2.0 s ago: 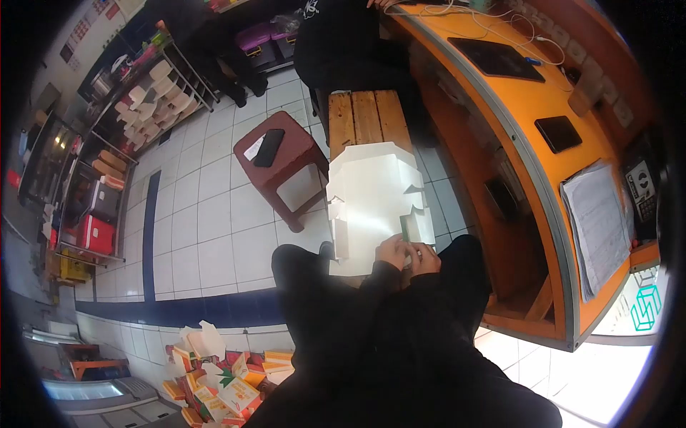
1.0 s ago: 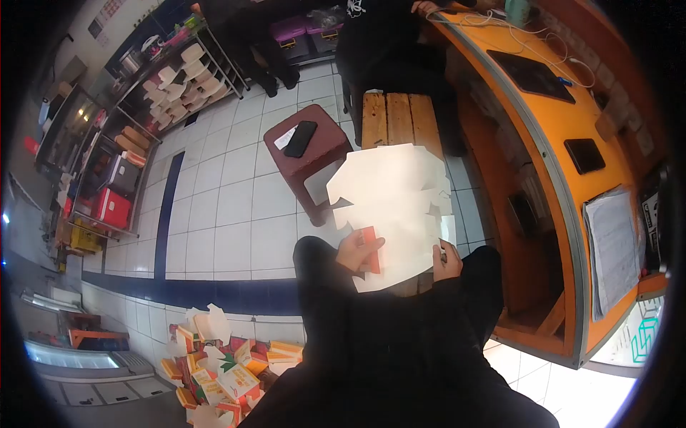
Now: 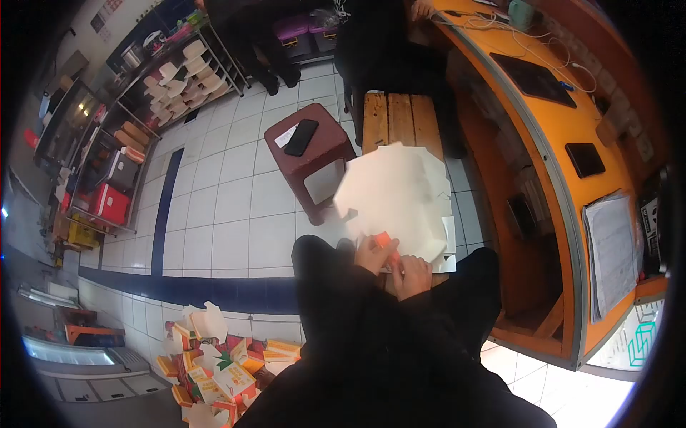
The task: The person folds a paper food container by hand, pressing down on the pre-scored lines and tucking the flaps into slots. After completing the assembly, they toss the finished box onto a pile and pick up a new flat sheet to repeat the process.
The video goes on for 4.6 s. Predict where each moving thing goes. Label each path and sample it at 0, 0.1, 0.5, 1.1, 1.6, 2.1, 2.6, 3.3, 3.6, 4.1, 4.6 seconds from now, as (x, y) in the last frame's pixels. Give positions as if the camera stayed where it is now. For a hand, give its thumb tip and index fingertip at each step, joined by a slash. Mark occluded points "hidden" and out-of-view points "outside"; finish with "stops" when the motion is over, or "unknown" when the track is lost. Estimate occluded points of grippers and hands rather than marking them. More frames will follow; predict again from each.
white paper food box with orange print: (390, 205) (393, 207) (393, 211) (409, 230) (413, 219) (403, 222) (399, 224) (400, 231) (403, 229) (298, 227) outside
left hand: (391, 237)/(385, 236) (392, 239)/(386, 238) (355, 222)/(362, 226) (384, 244)/(379, 243) (384, 232)/(375, 230) (431, 233)/(425, 237) (422, 230)/(422, 237) (425, 228)/(424, 234) (384, 272)/(384, 257) (309, 266)/(304, 265) (219, 347)/(195, 343)
right hand: (396, 262)/(402, 263) (396, 260)/(403, 260) (390, 262)/(394, 258) (384, 245)/(384, 233) (445, 206)/(449, 206) (437, 216)/(440, 223) (435, 222)/(437, 226) (430, 230)/(435, 230) (429, 265)/(432, 251) (416, 259)/(415, 234) (423, 246)/(427, 225)

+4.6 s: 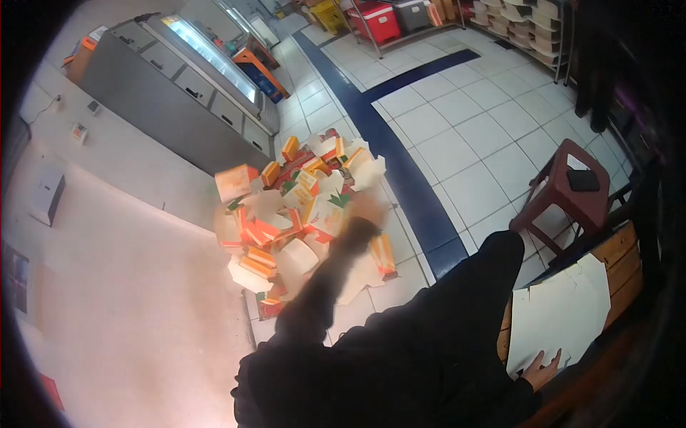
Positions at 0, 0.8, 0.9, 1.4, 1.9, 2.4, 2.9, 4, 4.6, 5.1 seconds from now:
white paper food box with orange print: (555, 315) (573, 322) (575, 320) (575, 319) (571, 305) (575, 317) (571, 328) (573, 307) (580, 315) (573, 314)
left hand: (387, 203)/(376, 178) (541, 307)/(549, 289) (543, 310)/(549, 295) (549, 330)/(563, 314) (559, 339)/(557, 340) (558, 347)/(558, 347) (539, 363)/(547, 359) (552, 308)/(553, 303) (554, 330)/(548, 322) (554, 286)/(552, 290)
right hand: (544, 351)/(562, 346) (549, 365)/(565, 365) (561, 361)/(576, 362) (541, 352)/(555, 348) (529, 373)/(533, 376) (542, 371)/(547, 368) (544, 370)/(546, 370) (532, 357)/(550, 355) (539, 339)/(539, 344) (534, 329)/(534, 333)

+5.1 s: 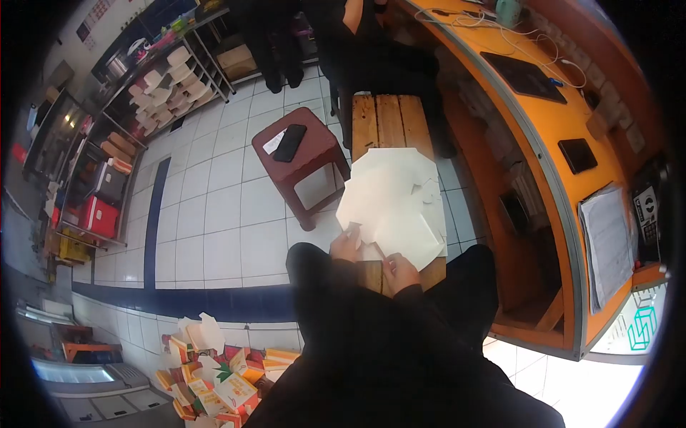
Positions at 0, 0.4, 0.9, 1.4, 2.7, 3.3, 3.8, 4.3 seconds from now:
white paper food box with orange print: (390, 211) (413, 240) (404, 241) (391, 243) (395, 233) (135, 421) hidden hidden
white paper food box with orange print: hidden (394, 186) (394, 186) (394, 186) (394, 186) (394, 186) (394, 186) (391, 199)
stack of flat white box sheets: (431, 193) (431, 193) (431, 193) (431, 193) (431, 193) (431, 193) (431, 193) (393, 195)
left hand: (355, 225)/(360, 227) (378, 243)/(376, 244) (374, 246)/(370, 246) (431, 263)/(420, 259) (364, 267)/(363, 267) (162, 391)/(137, 409) (315, 242)/(305, 233) (356, 225)/(346, 212)
right hand: (386, 261)/(391, 260) (384, 257)/(386, 252) (409, 246)/(417, 233) (440, 236)/(441, 240) (417, 266)/(423, 268) (406, 252)/(411, 222) (426, 236)/(439, 220) (427, 225)/(441, 215)

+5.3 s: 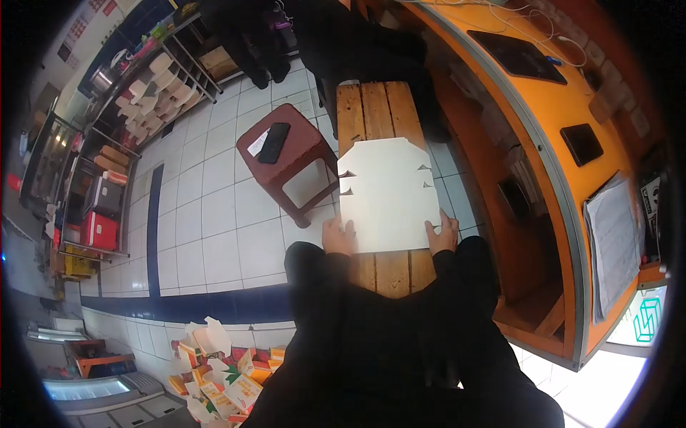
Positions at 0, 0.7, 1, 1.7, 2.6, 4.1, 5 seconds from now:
white paper food box with orange print: (388, 195) (387, 195) (388, 196) (390, 181) (387, 199) stops
stack of flat white box sheets: (388, 198) (387, 199) (388, 199) (390, 185) (387, 204) (373, 170) (373, 170)
left hand: (351, 220)/(341, 209) (353, 220)/(341, 207) (352, 220)/(340, 207) (348, 217)/(345, 199) (351, 220)/(348, 213) (359, 221)/(356, 213) (362, 246)/(357, 242)
right hand: (428, 221)/(442, 206) (427, 219)/(441, 206) (427, 220)/(442, 206) (426, 212)/(444, 202) (431, 217)/(437, 211) (418, 220)/(422, 222) (426, 242)/(432, 234)

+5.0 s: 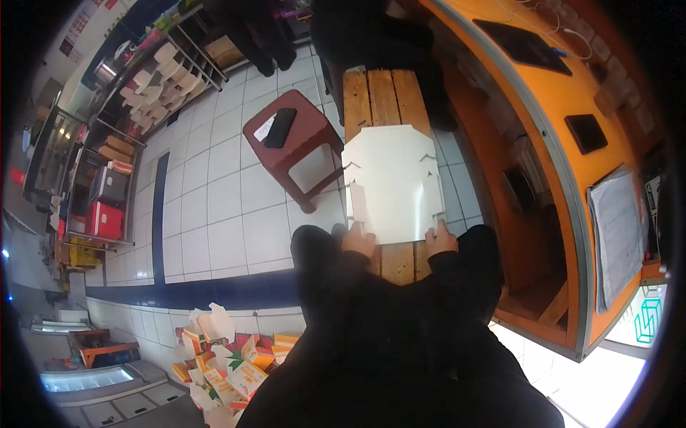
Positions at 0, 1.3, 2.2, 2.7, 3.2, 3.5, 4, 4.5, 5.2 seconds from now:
white paper food box with orange print: (392, 185) (392, 188) (387, 188) (383, 194) (386, 209) (385, 210) (384, 228) (383, 204) (394, 190)
left hand: (367, 230)/(362, 226) (380, 252)/(384, 245) (381, 252)/(386, 242) (396, 251)/(392, 227) (400, 227)/(386, 200) (400, 224)/(385, 200) (407, 245)/(391, 220) (385, 228)/(369, 209) (362, 222)/(344, 208)
right hand: (431, 227)/(437, 220) (412, 254)/(407, 242) (391, 176)/(389, 144) (390, 175)/(390, 150) (393, 196)/(389, 190) (393, 187)/(390, 180) (395, 224)/(388, 218) (391, 166)/(389, 162) (429, 220)/(447, 204)

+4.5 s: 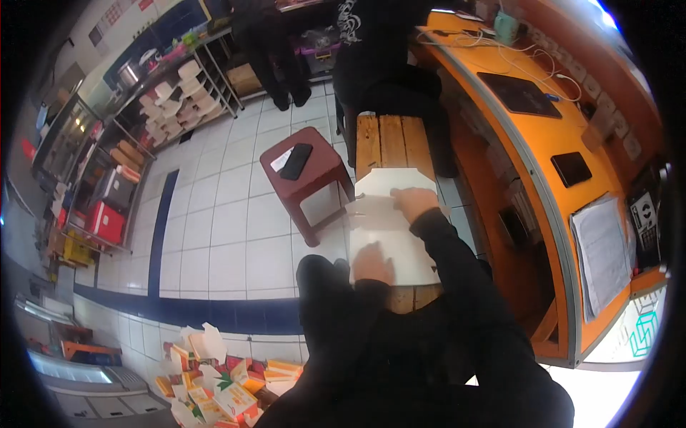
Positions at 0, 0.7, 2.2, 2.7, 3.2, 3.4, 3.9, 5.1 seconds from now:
white paper food box with orange print: (390, 235) (399, 226) (392, 224) (398, 223) (404, 224) (394, 220) (384, 232) (375, 232)
left hand: (391, 258)/(377, 240) (370, 253)/(353, 239) (416, 239)/(412, 240) (419, 246)/(419, 244) (399, 245)/(402, 234) (351, 235)/(351, 232) (383, 254)/(378, 244) (350, 245)/(362, 248)
right hand: (400, 202)/(398, 198) (430, 254)/(446, 239) (426, 268)/(424, 245) (428, 262)/(431, 254) (434, 257)/(438, 252) (438, 255)/(439, 249) (436, 256)/(438, 248) (387, 277)/(395, 274)

